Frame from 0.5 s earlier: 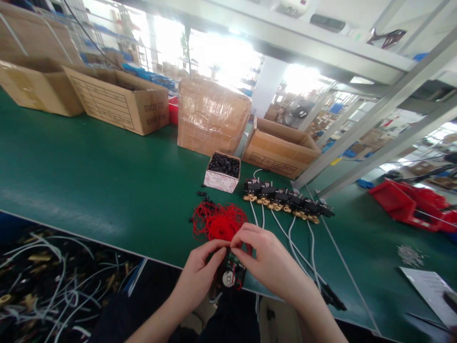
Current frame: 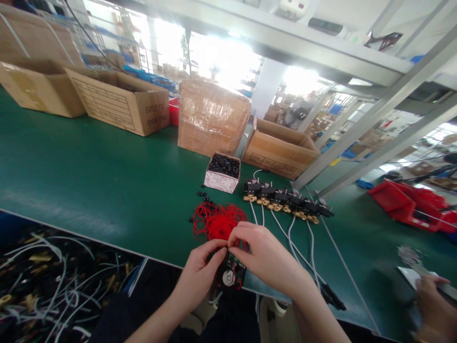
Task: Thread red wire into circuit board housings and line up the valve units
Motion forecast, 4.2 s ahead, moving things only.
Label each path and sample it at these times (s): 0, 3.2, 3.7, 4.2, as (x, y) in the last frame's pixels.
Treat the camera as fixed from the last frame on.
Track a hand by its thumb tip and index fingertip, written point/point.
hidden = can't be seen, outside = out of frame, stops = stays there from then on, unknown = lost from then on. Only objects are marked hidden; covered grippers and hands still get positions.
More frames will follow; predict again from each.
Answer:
black valve unit with circuit board: (232, 272) hidden hidden (246, 271)

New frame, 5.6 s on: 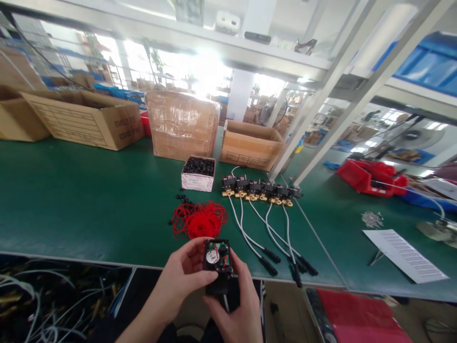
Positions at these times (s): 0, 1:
black valve unit with circuit board: (217, 262) (233, 256)
left hand: (218, 275)/(212, 242) (238, 267)/(226, 239)
right hand: (212, 289)/(227, 252) (233, 268)/(244, 249)

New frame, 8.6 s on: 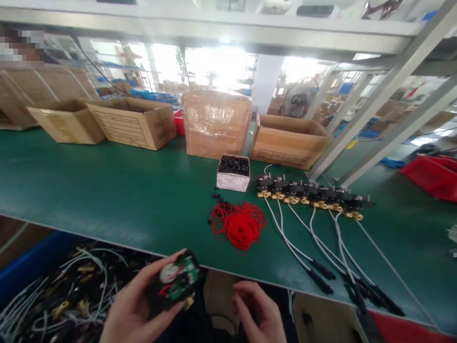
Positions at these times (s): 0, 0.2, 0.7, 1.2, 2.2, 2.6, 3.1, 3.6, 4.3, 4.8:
black valve unit with circuit board: (176, 280) (238, 270) (268, 265) (266, 267) (265, 270) (270, 270) (279, 277) (279, 278) (271, 276) (272, 277)
small black grommet: hidden hidden hidden hidden hidden (288, 240) (296, 280) hidden hidden hidden
left hand: (175, 299)/(167, 261) (246, 285)/(237, 251) (269, 285)/(263, 240) (279, 294)/(270, 252) (281, 301)/(272, 254) (284, 297)/(275, 256) (294, 296)/(285, 261) (291, 300)/(286, 261) (288, 305)/(278, 259) (291, 314)/(277, 260)
right hand: (236, 296)/(230, 290) (254, 301)/(262, 262) (278, 290)/(278, 247) (262, 208)/(255, 205) (216, 188)/(214, 190) (293, 243)/(290, 246) (304, 284)/(296, 284) (307, 286)/(300, 302) (283, 258)/(289, 272) (232, 220)/(231, 221)

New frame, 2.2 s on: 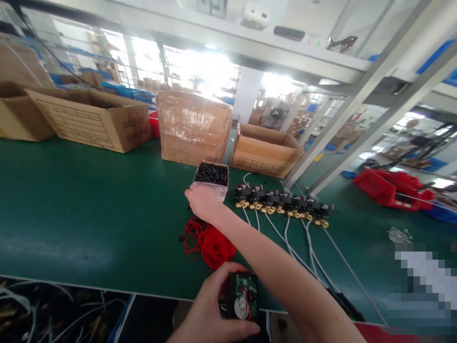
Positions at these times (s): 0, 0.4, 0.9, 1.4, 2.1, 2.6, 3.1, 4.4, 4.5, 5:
black valve unit with circuit board: (241, 296) (247, 297) (256, 305) (255, 305) (247, 304) (248, 305) (248, 300) (247, 306) (250, 306) (251, 303)
thin red wire loop: hidden hidden hidden hidden hidden hidden (221, 225) (255, 296) (255, 291) (251, 279)
small black grommet: hidden (265, 262) (273, 310) hidden hidden hidden hidden hidden hidden hidden
left hand: (257, 335)/(249, 276) (260, 331)/(252, 278) (270, 326)/(263, 283) (267, 331)/(263, 285) (264, 340)/(255, 282) outside/(254, 282) outside/(254, 280) outside/(256, 272) (247, 298)/(250, 269) (238, 277)/(250, 268)
right hand: (193, 199)/(190, 202) (270, 265)/(267, 270) (281, 315)/(273, 317) (284, 315)/(277, 336) (260, 286)/(266, 300) (209, 236)/(207, 238) (222, 219)/(220, 224) (255, 289)/(257, 302) (249, 284)/(250, 296) (271, 295)/(273, 300)

